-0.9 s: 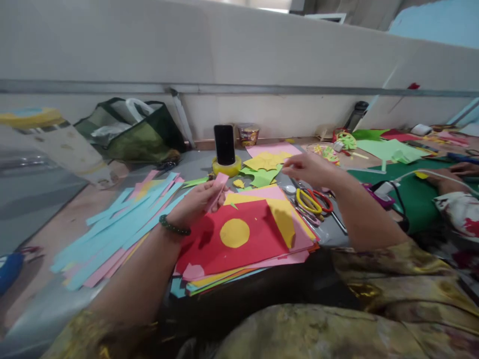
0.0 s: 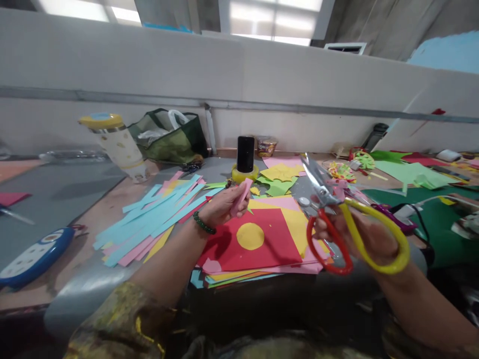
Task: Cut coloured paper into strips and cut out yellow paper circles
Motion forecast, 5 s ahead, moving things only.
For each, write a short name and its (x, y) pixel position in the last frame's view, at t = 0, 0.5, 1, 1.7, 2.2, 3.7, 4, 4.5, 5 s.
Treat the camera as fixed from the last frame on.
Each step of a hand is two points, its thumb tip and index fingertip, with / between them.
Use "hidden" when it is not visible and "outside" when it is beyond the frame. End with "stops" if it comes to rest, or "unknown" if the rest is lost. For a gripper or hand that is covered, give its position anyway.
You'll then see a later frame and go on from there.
red and yellow handled scissors: (338, 209) (312, 240) (311, 239) (309, 238) (304, 236) (278, 212) (278, 212) (278, 212) (275, 208)
folded pink paper strip: (242, 195) (245, 198) (246, 198) (247, 199) (251, 206) (247, 194) (245, 208) (242, 194) (237, 188)
left hand: (252, 178)/(247, 198) (253, 180)/(250, 201) (253, 181)/(250, 203) (256, 185)/(254, 205) (260, 194)/(257, 213) (259, 193)/(253, 196) (259, 200)/(254, 208) (246, 201)/(238, 204) (245, 186)/(236, 193)
right hand: (339, 209)/(320, 212) (359, 231)/(283, 245) (357, 232)/(280, 242) (351, 234)/(278, 244) (342, 232)/(275, 241) (259, 201)/(261, 196) (259, 215)/(260, 217) (259, 212)/(260, 214) (283, 220)/(278, 210)

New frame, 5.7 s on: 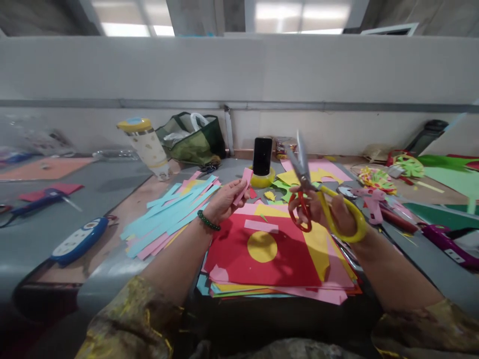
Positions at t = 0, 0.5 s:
red and yellow handled scissors: (313, 194) (300, 208)
right hand: (321, 197)/(287, 194) (323, 198)/(279, 226)

